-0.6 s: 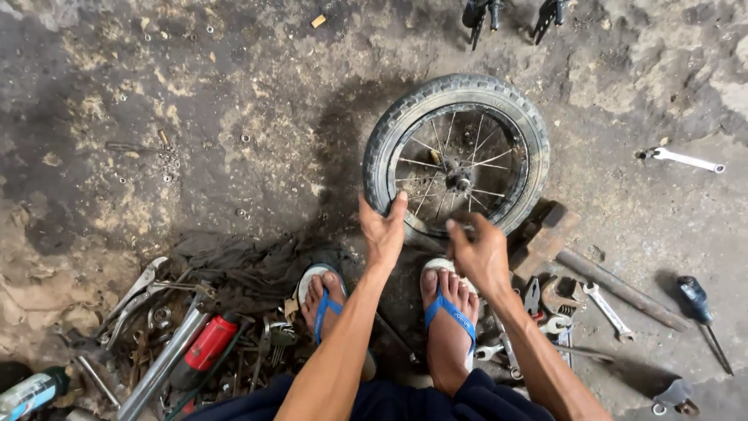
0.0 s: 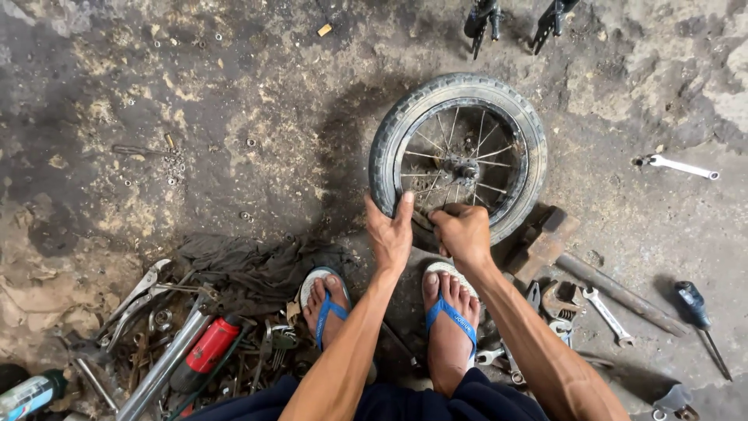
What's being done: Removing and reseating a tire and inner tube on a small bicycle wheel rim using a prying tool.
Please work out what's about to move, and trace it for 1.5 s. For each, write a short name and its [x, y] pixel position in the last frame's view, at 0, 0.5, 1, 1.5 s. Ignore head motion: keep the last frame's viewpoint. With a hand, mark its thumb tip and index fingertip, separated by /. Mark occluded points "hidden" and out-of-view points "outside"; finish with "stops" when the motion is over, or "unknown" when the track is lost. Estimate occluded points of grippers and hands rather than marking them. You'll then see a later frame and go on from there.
small bicycle wheel with gray tire: [458, 161] [457, 157] [454, 146] [447, 139]
left hand: [416, 193]/[391, 188] [438, 229]/[415, 207] [445, 221]/[422, 205] [429, 220]/[418, 204]
right hand: [437, 214]/[435, 221] [437, 213]/[437, 222] [444, 197]/[441, 200] [434, 200]/[435, 198]

